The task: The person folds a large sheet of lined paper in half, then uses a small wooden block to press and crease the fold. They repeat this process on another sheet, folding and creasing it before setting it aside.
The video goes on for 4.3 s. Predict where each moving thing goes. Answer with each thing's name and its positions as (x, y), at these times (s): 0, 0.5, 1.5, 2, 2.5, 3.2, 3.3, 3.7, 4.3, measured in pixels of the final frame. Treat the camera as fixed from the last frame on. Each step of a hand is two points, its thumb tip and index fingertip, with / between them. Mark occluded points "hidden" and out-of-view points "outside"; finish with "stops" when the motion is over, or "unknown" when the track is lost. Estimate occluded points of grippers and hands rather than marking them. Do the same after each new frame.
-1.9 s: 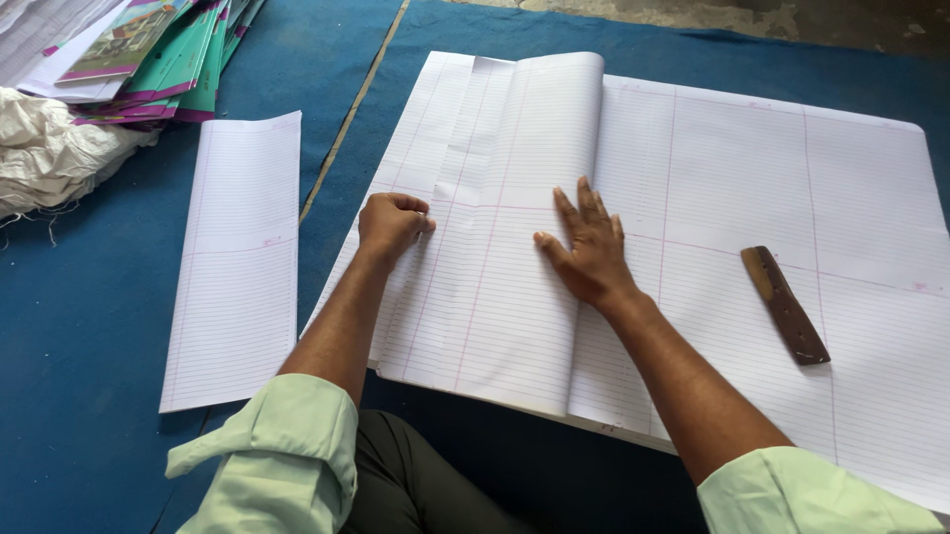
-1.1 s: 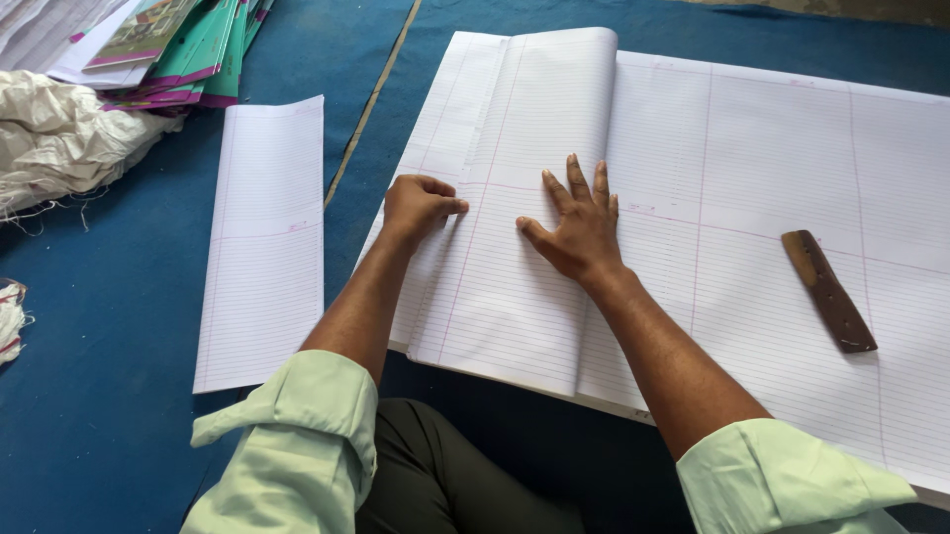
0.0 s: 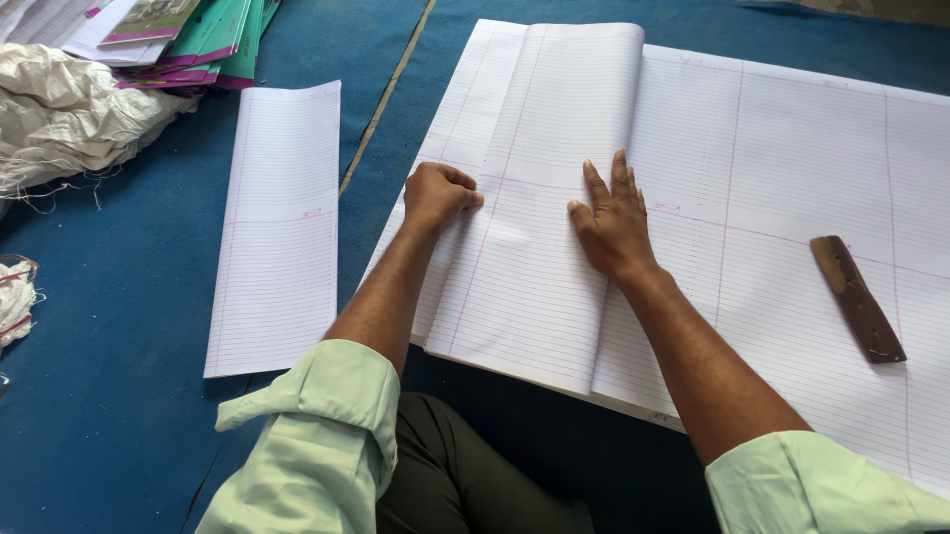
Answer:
large lined paper sheet: (546, 202) (545, 206) (545, 201) (564, 204) (574, 205) (566, 202) (567, 202) (567, 193) (567, 183)
flat brown wooden block: (857, 300) (857, 300) (857, 300) (857, 300) (857, 294) (628, 226) (623, 240) (632, 249) (642, 147)
left hand: (486, 195)/(477, 186) (481, 198)/(478, 188) (501, 203)/(504, 195) (533, 235)/(564, 174) (562, 256)/(573, 176) (560, 257)/(570, 171) (560, 257)/(570, 172) (559, 253)/(571, 168) (557, 240)/(568, 155)
right hand: (570, 202)/(586, 160) (565, 207)/(582, 165) (642, 190)/(648, 170) (821, 267)/(871, 227) (853, 301)/(870, 291) (649, 237)/(628, 206) (638, 249)/(620, 217) (640, 258)/(629, 222) (645, 146)/(643, 114)

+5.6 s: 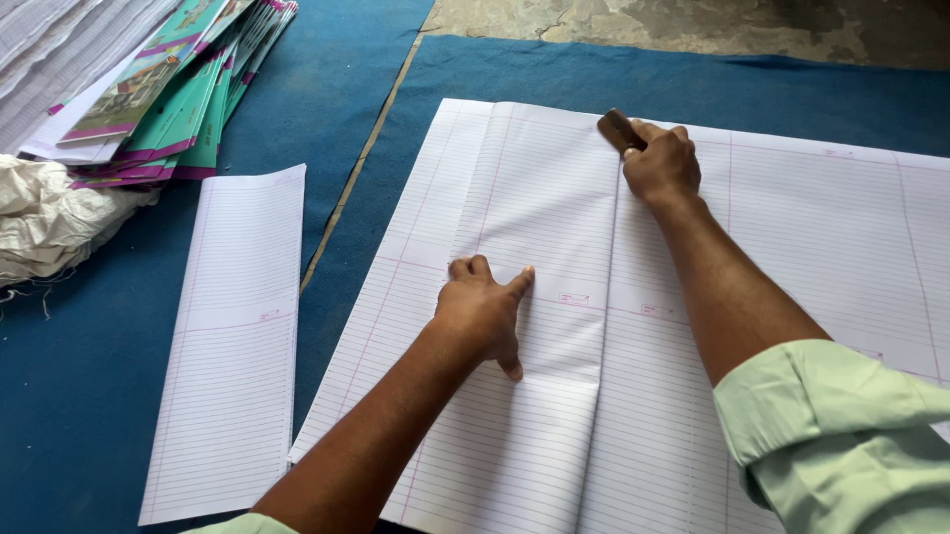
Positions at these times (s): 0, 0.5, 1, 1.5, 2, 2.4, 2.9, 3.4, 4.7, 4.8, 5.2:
large lined paper sheet: (527, 304) (538, 329) (547, 349) (554, 367) (551, 371) (561, 381) (580, 413) (584, 408) (796, 429) (808, 425) (688, 408)
flat brown wooden block: (635, 148) (633, 229) (641, 340) (643, 493) outside outside (900, 527) outside outside stops
left hand: (515, 386)/(527, 270) (527, 409)/(539, 285) (542, 436)/(549, 305) (541, 452)/(548, 316) (546, 458)/(544, 322) (550, 440)/(552, 395) (689, 489)/(617, 444) (668, 448)/(659, 424) (844, 362)/(813, 374) (834, 337)/(812, 343) (632, 353)/(622, 318)
right hand: (625, 153)/(637, 120) (630, 243)/(619, 206) (649, 372)/(629, 329) outside/(625, 504) outside outside outside outside outside outside/(810, 523) (761, 497)/(731, 487)

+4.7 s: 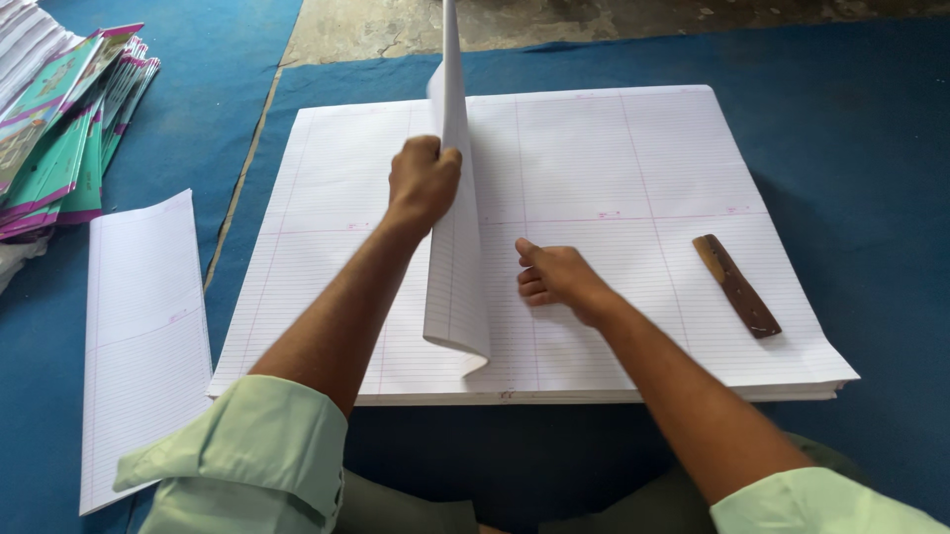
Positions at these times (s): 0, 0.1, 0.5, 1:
large lined paper sheet: (454, 200) (454, 193) (414, 213) (406, 225)
left hand: (451, 154)/(455, 171) (433, 138)/(445, 153) (363, 180)/(372, 175) (361, 246)/(355, 258)
right hand: (514, 235)/(518, 265) (504, 223)/(499, 263) (452, 242)/(467, 265) (441, 260)/(463, 263)

